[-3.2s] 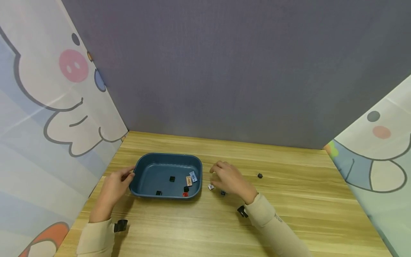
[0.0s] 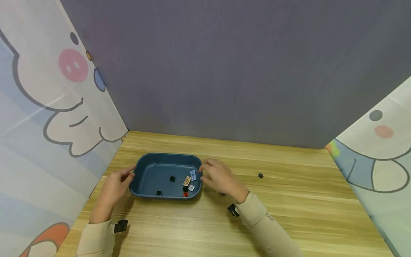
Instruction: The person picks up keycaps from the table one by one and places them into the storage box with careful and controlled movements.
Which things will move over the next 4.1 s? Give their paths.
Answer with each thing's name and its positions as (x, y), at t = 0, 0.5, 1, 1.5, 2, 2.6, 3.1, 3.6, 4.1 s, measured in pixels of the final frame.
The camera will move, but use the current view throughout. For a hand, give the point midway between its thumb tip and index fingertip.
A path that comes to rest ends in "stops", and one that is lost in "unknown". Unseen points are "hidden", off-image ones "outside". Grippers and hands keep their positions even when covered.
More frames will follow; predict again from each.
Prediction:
small black keycap: (261, 175) (261, 175) (261, 175) (261, 175) (261, 175) (259, 174) (245, 167) (222, 163) (200, 170)
right hand: (199, 178) (218, 175) (244, 176) (262, 179) (265, 180) (263, 179) (248, 172) (223, 168) (200, 174)

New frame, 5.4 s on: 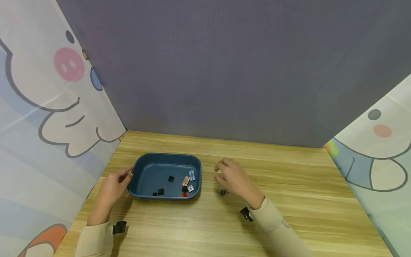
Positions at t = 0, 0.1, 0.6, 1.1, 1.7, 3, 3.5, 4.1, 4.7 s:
dark gray square keycap: (223, 192) (223, 192) (223, 192) (222, 192) (222, 192) (205, 176) (197, 174) (186, 188) (186, 188)
right hand: (214, 177) (217, 179) (225, 191) (225, 198) (224, 199) (206, 181) (197, 179) (201, 178) (219, 183)

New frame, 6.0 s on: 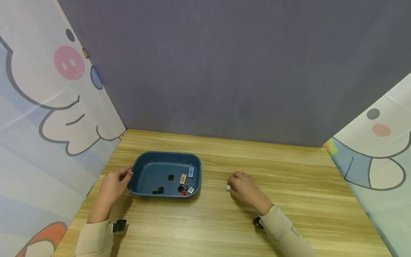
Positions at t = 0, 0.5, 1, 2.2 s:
white square keycap: (228, 188) (227, 185) (215, 176) (193, 180)
right hand: (229, 192) (229, 191) (215, 181) (194, 175)

